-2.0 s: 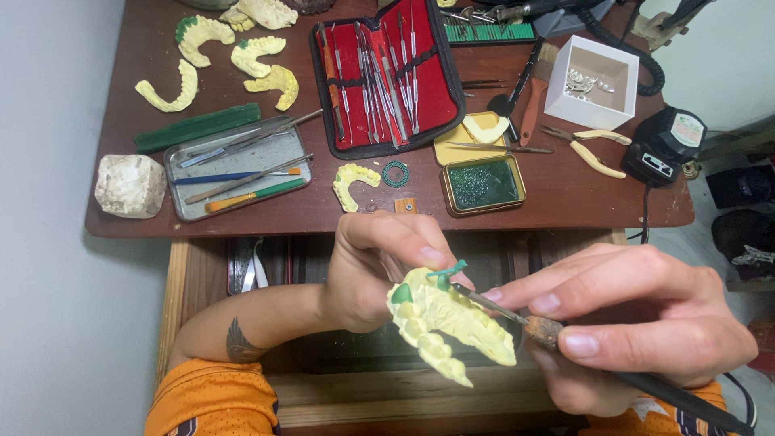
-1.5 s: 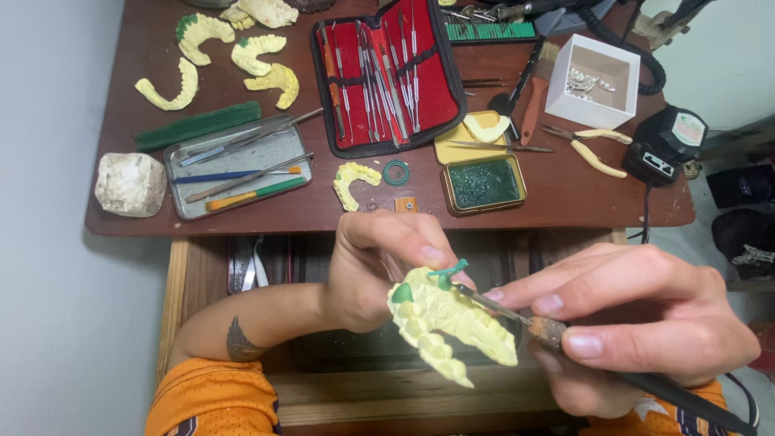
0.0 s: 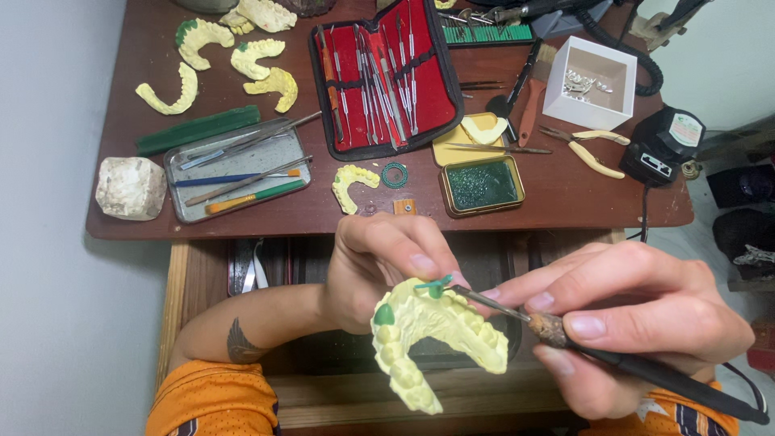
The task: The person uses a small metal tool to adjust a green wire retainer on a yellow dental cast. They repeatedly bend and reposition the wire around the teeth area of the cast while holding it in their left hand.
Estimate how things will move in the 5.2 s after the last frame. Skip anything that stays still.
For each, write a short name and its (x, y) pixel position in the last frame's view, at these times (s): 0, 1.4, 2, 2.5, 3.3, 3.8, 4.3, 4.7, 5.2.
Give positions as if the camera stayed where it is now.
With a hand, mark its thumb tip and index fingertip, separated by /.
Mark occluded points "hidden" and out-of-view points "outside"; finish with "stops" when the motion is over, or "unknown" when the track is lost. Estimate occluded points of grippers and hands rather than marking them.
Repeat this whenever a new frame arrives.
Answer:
yellow dental cast with a green tooth: (430, 327) (397, 279) (437, 275) (447, 300) (480, 303) (489, 241) (491, 220) (478, 221) (460, 220)
black-handled electric wax pen: (593, 349) (633, 323) (633, 267) (620, 256) (634, 270) (653, 210) (636, 188) (612, 152) (624, 196)
green wax tooth cap with wire-like stem: (436, 286) (424, 253) (440, 243) (458, 304) (472, 336) (482, 252) (487, 242) (495, 224) (479, 221)
left hand: (413, 323)/(429, 275) (411, 260)/(426, 234) (431, 289)/(437, 235) (430, 278)/(440, 285) (448, 321)/(458, 321) (424, 274)/(441, 228) (464, 263)/(455, 219) (479, 283)/(455, 214) (475, 271)/(435, 217)
right hand: (547, 344)/(580, 330) (601, 319)/(644, 301) (557, 331)/(590, 262) (504, 303)/(585, 262) (528, 318)/(598, 283) (536, 246)/(620, 209) (611, 218)/(551, 202) (526, 205)/(583, 155) (522, 236)/(578, 196)

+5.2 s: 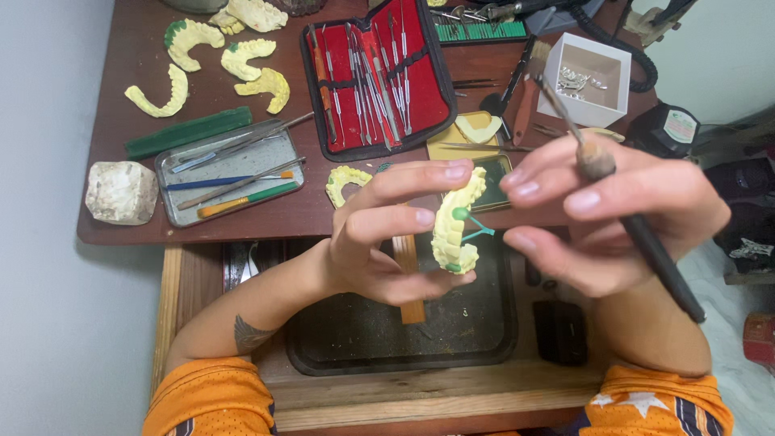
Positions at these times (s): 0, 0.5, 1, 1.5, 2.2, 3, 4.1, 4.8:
yellow dental cast with a green tooth: (453, 223) (460, 245) (460, 250) (441, 238) (459, 262) (466, 259) stops
black-handled electric wax pen: (618, 197) (605, 255) (612, 262) (647, 293) (620, 319) (600, 329) (605, 335) (603, 338)
green wax tooth cap with wire-like stem: (472, 224) (480, 241) (486, 245) (509, 261) (487, 279) (478, 276) stops
left hand: (470, 274)/(427, 222) (470, 294)/(432, 238) (470, 303)/(434, 244) (457, 297)/(414, 232) (464, 325)/(434, 246) (466, 316)/(445, 240) (465, 320)/(453, 239) (464, 319)/(454, 239)
right hand: (516, 238)/(571, 199) (499, 263)/(560, 260) (508, 272)/(566, 267) (593, 315)/(607, 308) (579, 333)/(587, 336) (543, 326)/(570, 338) (552, 336)/(577, 345) (549, 335)/(575, 347)

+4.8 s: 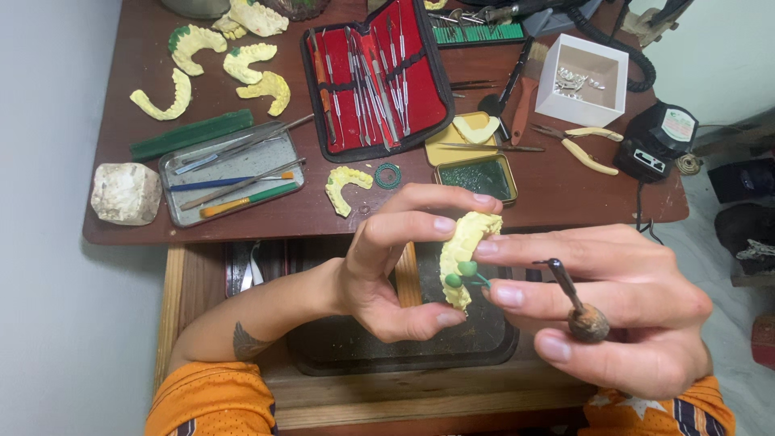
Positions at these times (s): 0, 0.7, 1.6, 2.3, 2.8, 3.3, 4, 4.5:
yellow dental cast with a green tooth: (459, 254) (462, 203) (465, 236) (430, 252) (424, 231) (447, 269) (467, 281) (471, 277)
black-handled electric wax pen: (592, 329) (608, 254) (589, 265) (643, 223) (638, 192) (614, 206) (613, 206) (620, 206)
green wax tooth cap with wire-like stem: (473, 274) (494, 204) (484, 211) (507, 194) (509, 199) (496, 241) stops
left hand: (458, 312)/(445, 233) (422, 228)/(455, 173) (446, 242)/(441, 204) (412, 241)/(426, 207) (430, 211)/(445, 172) (445, 261)/(458, 215) (458, 277)/(470, 231) (462, 276)/(460, 239)
right hand: (541, 327)/(565, 338) (524, 264)/(566, 259) (485, 262)/(551, 266) (535, 215)/(583, 199) (524, 203)/(584, 185) (514, 244)/(565, 216) (526, 245)/(566, 208) (528, 246)/(565, 212)

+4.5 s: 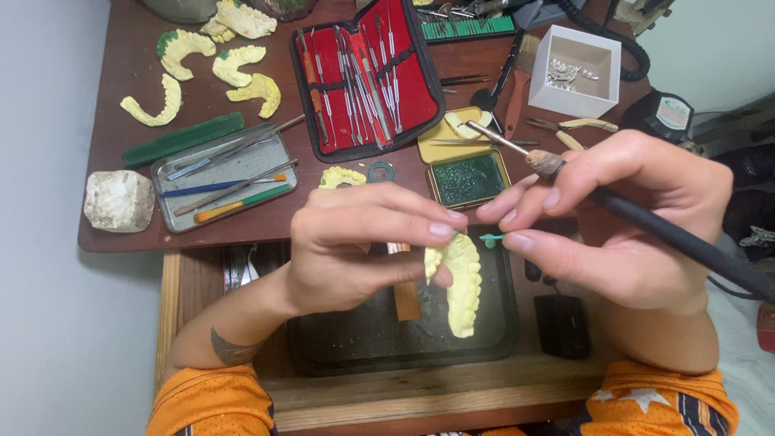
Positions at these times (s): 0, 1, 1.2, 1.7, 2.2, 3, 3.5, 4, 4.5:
yellow dental cast with a green tooth: (459, 276) (455, 259) (455, 258) (457, 266) (456, 267) (456, 271) (453, 272) (432, 266) (435, 254)
black-handled electric wax pen: (605, 200) (613, 209) (613, 214) (612, 223) (620, 232) (609, 243) (610, 242) (607, 232) (587, 251)
green wax tooth cap with wire-like stem: (489, 240) (479, 231) (477, 232) (479, 237) (482, 243) (477, 248) (472, 255) (459, 250) (465, 265)
left hand: (451, 275)/(446, 238) (447, 288)/(425, 274) (448, 287)/(423, 275) (452, 290)/(425, 279) (451, 294)/(426, 278) (447, 299)/(422, 285) (444, 302)/(421, 289) (420, 278)/(390, 243) (424, 239)/(439, 193)
right hand: (515, 243)/(551, 207) (509, 246)/(562, 207) (506, 252)/(560, 210) (501, 256)/(556, 215) (510, 264)/(569, 225) (500, 272)/(552, 239) (511, 267)/(560, 234) (505, 271)/(554, 223) (476, 285)/(542, 254)

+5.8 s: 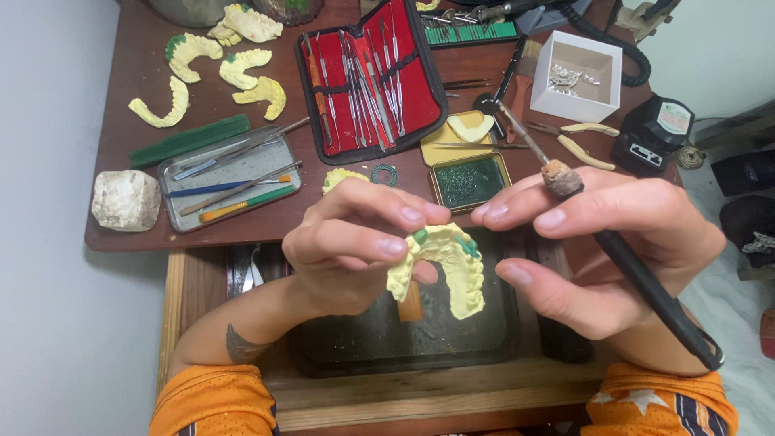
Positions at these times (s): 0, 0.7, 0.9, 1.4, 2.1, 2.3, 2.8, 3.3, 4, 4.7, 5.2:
yellow dental cast with a green tooth: (442, 257) (446, 259) (445, 267) (446, 284) (445, 293) (434, 276) (417, 223) (430, 229) (399, 201) (432, 243) (444, 273)
black-handled electric wax pen: (603, 235) (570, 255) (576, 255) (575, 273) (575, 276) (589, 264) (604, 226) (568, 243) (645, 125) (612, 146) (607, 195)
green wax tooth cap with wire-like stem: (469, 247) (469, 248) (472, 256) (473, 274) (474, 283) (456, 267) (445, 231) (455, 248) (570, 143) (525, 183) (485, 252)
left hand: (427, 276)/(397, 253) (444, 291)/(422, 294) (448, 296)/(426, 307) (450, 307)/(429, 335) (448, 313)/(425, 344) (420, 301)/(387, 294) (403, 208)/(417, 172) (426, 207)/(436, 178) (387, 179)/(403, 154) (419, 225)/(413, 188) (433, 257)/(439, 216)
right hand: (502, 268)/(552, 220) (474, 255)/(517, 242) (478, 263)/(520, 244) (485, 286)/(522, 267) (480, 291)/(526, 271) (482, 294)/(533, 253) (503, 244)/(553, 212) (466, 241)/(506, 235) (592, 143)/(639, 105) (548, 174)/(598, 136) (522, 242)/(580, 191)

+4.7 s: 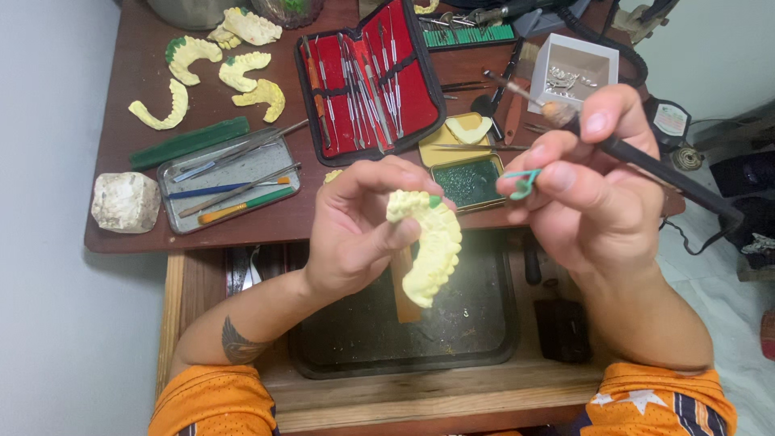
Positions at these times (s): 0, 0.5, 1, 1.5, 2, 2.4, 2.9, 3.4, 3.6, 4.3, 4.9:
yellow dental cast with a green tooth: (431, 242) (443, 272) (447, 289) (449, 283) (415, 223) (379, 270) (381, 271) (380, 277) (383, 280) stops
black-handled electric wax pen: (609, 145) (604, 194) (607, 217) (596, 199) (596, 146) (471, 241) (459, 247) (451, 252) (452, 253) (465, 260) (459, 263)
green wax tooth cap with wire-like stem: (523, 183) (483, 251) (482, 263) (481, 250) (499, 186) (409, 256) (401, 263) (396, 272) (396, 273) (399, 278) (398, 281)
left hand: (418, 225)/(412, 188) (432, 256)/(438, 215) (434, 270)/(442, 229) (435, 262)/(447, 220) (429, 216)/(451, 193) (383, 262)/(391, 238) (379, 259)/(384, 244) (379, 264)/(383, 252) (382, 270)/(386, 257) stops
right hand: (546, 174)/(595, 136) (520, 241)/(577, 190) (522, 256)/(576, 215) (523, 242)/(563, 206) (518, 174)/(571, 137) (413, 250)/(433, 236) (410, 255)/(427, 245) (405, 262)/(418, 251) (406, 264)/(419, 251) (421, 264)/(430, 259) (414, 269)/(426, 263)

